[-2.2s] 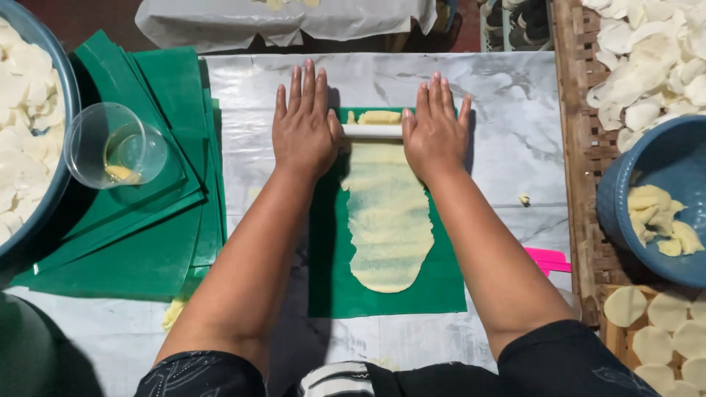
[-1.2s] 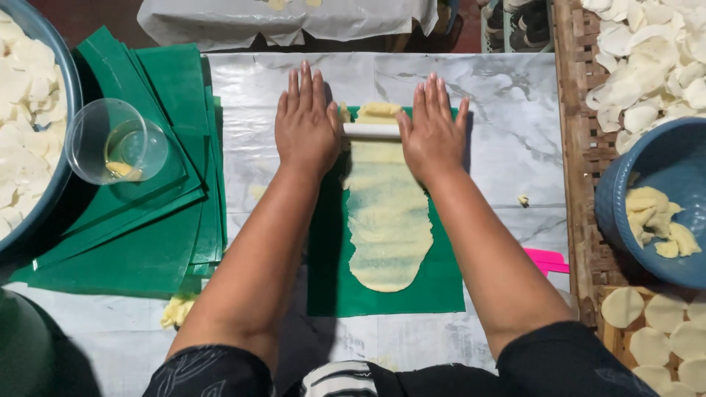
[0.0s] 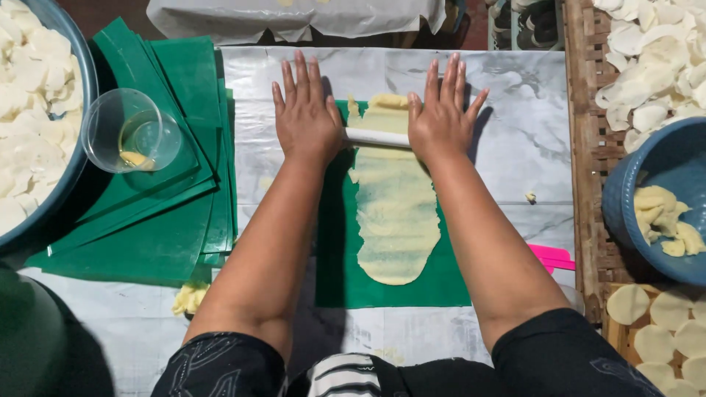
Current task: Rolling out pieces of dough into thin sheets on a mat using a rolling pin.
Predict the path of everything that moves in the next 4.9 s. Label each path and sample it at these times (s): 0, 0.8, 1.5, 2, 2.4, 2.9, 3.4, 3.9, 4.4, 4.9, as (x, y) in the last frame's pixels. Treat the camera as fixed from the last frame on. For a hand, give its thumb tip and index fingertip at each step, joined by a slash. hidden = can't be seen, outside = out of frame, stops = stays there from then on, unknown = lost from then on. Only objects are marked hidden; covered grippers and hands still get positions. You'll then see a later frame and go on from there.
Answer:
white rolling pin: (378, 138) (378, 169) (379, 224) (382, 225) (382, 225) (382, 225) (376, 222) (368, 186) (356, 168) (362, 169)
elongated piece of yellow dough: (389, 101) (389, 101) (389, 101) (382, 105) (400, 74) (340, 176) (351, 174) (335, 207) stops
left hand: (333, 99)/(313, 60) (333, 119)/(307, 83) (336, 232)/(322, 199) (411, 173)/(403, 137) (404, 175)/(400, 137) (342, 171)/(333, 154) (362, 171)/(355, 144) (337, 166)/(326, 139) (321, 140)/(301, 108) (323, 140)/(309, 107)
right hand: (410, 95)/(435, 63) (415, 122)/(435, 89) (413, 249)/(424, 216) (389, 109)/(389, 94) (411, 75)/(413, 69) (351, 174)/(365, 171) (412, 245)/(413, 227) (397, 200)/(394, 182) (360, 148)/(380, 112) (386, 183)/(384, 164)

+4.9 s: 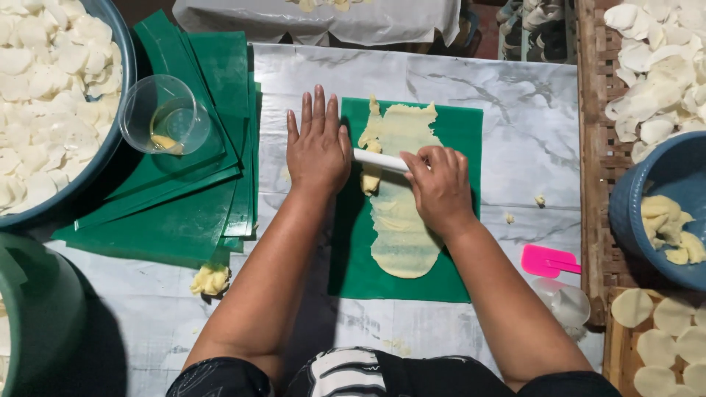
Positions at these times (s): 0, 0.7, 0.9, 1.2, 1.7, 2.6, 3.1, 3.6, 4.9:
white rolling pin: (379, 161) (375, 161) (375, 146) (375, 173) (372, 152) (369, 174) (370, 175) (370, 177) (368, 181)
left hand: (346, 130)/(333, 98) (341, 149)/(333, 112) (343, 117)/(327, 84) (344, 172)/(333, 137) (344, 128)/(330, 101) (339, 151)/(328, 123) (343, 159)/(335, 129) (344, 160)/(327, 131) (337, 146)/(322, 114)
right hand: (404, 174)/(403, 156) (398, 164)/(416, 131) (393, 126)/(413, 95) (395, 192)/(411, 155) (389, 143)/(403, 109) (385, 166)/(404, 132) (387, 171)/(410, 136) (391, 189)/(390, 170) (385, 157)/(405, 121)

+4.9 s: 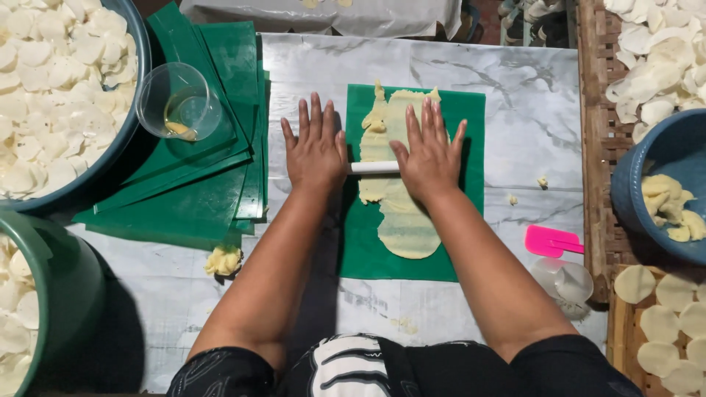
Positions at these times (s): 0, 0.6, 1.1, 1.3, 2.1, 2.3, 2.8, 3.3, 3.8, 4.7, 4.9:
white rolling pin: (374, 168) (375, 180) (382, 200) (386, 141) (380, 132) (379, 138) (375, 126) (377, 125) (378, 119) (376, 166) (375, 184)
left hand: (344, 132)/(330, 103) (342, 162)/(329, 129) (338, 203)/(346, 186) (342, 140)/(352, 127) (339, 129)/(349, 117) (343, 138)/(348, 119) (346, 102)/(337, 75) (349, 111)/(340, 84) (345, 93)/(337, 67) (342, 143)/(331, 114) (343, 180)/(332, 150)
right hand: (391, 143)/(409, 108) (397, 168)/(404, 137) (416, 212)/(411, 191) (422, 155)/(416, 131) (414, 144)/(409, 121) (401, 146)/(409, 115) (399, 111)/(412, 84) (399, 120)/(413, 90) (403, 101)/(420, 72) (401, 147)/(412, 116) (402, 183)/(415, 151)

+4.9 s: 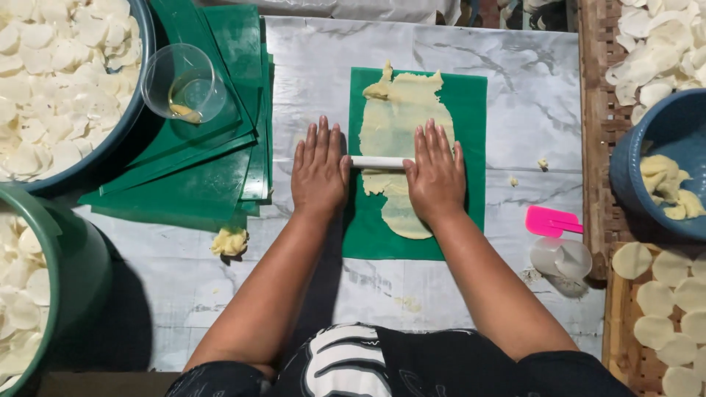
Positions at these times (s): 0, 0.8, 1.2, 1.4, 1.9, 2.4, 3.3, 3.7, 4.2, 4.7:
white rolling pin: (378, 162) (381, 187) (380, 173) (383, 159) (383, 198) (388, 205) (386, 169) (392, 117) (384, 92) (384, 104)
left hand: (347, 158)/(336, 128) (353, 187)/(346, 168) (352, 153)/(344, 126) (353, 126)/(340, 98) (354, 206)/(344, 173) (355, 213)/(348, 182) (360, 151)/(347, 121) (360, 106)/(353, 82) (353, 85)/(344, 58) (360, 113)/(358, 98)
right hand: (405, 161)/(418, 129) (413, 202)/(410, 183) (402, 155)/(418, 128) (401, 123)/(420, 95) (404, 216)/(415, 178) (406, 248)/(420, 207) (407, 163)/(417, 131) (422, 131)/(420, 110) (398, 103)/(409, 69) (389, 72)/(393, 62)

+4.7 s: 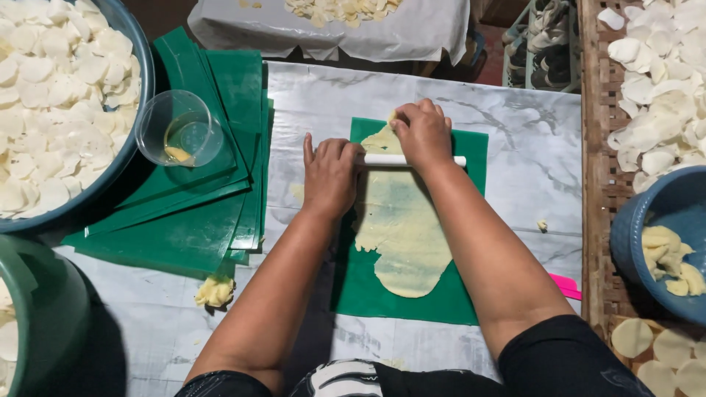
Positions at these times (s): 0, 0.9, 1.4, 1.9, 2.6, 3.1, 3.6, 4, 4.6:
white rolling pin: (386, 160) (387, 139) (385, 136) (387, 167) (386, 192) (387, 193) (379, 193) (375, 151) (390, 206)
small dough scrap: hidden hidden hidden hidden hidden (485, 217) (508, 243) stops
left hand: (361, 167)/(360, 153) (365, 138)/(367, 111) (362, 121)/(358, 98) (357, 176)/(359, 148) (387, 161)/(385, 140) (388, 164)/(384, 129) (363, 171)/(348, 143) (355, 97)/(340, 67) (366, 198)/(355, 168)
right hand: (393, 125)/(397, 115) (397, 134)/(409, 109) (392, 130)/(413, 103) (414, 187)/(412, 159) (383, 156)/(392, 151) (481, 217)/(487, 216) (390, 196)/(417, 167) (394, 115)/(411, 82) (423, 214)/(416, 198)

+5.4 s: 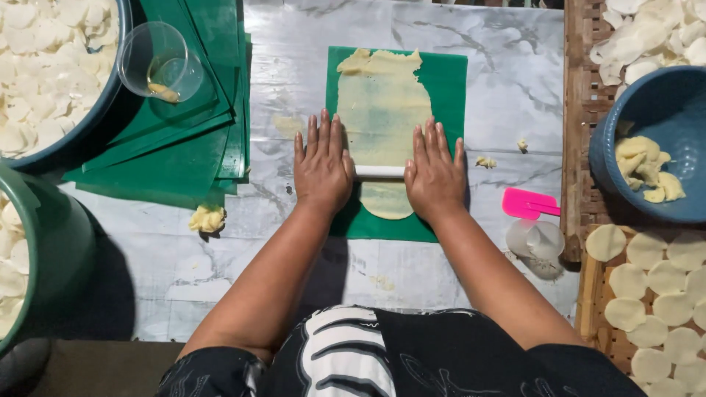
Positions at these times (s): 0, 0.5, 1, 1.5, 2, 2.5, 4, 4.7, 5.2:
white rolling pin: (377, 172) (382, 183) (376, 216) (379, 219) (378, 218) (379, 217) (378, 219) (374, 216) (426, 154)
lump of yellow dough: hidden hidden hidden (635, 151) (654, 144) (645, 141) (450, 137) (441, 153) (441, 153)
left hand: (347, 155)/(337, 120) (358, 146)/(342, 111) (362, 215)/(362, 189) (361, 216)/(361, 192) (360, 215)/(361, 192) (360, 215)/(360, 191) (364, 219)/(359, 192) (356, 223)/(354, 209) (410, 157)/(415, 142)
right hand: (409, 163)/(417, 128) (413, 150)/(425, 117) (492, 185)/(495, 168) (632, 166)/(642, 137) (674, 145)/(685, 124) (645, 150)/(656, 139) (456, 135)/(461, 125) (441, 189)/(449, 181) (449, 152)/(475, 131)

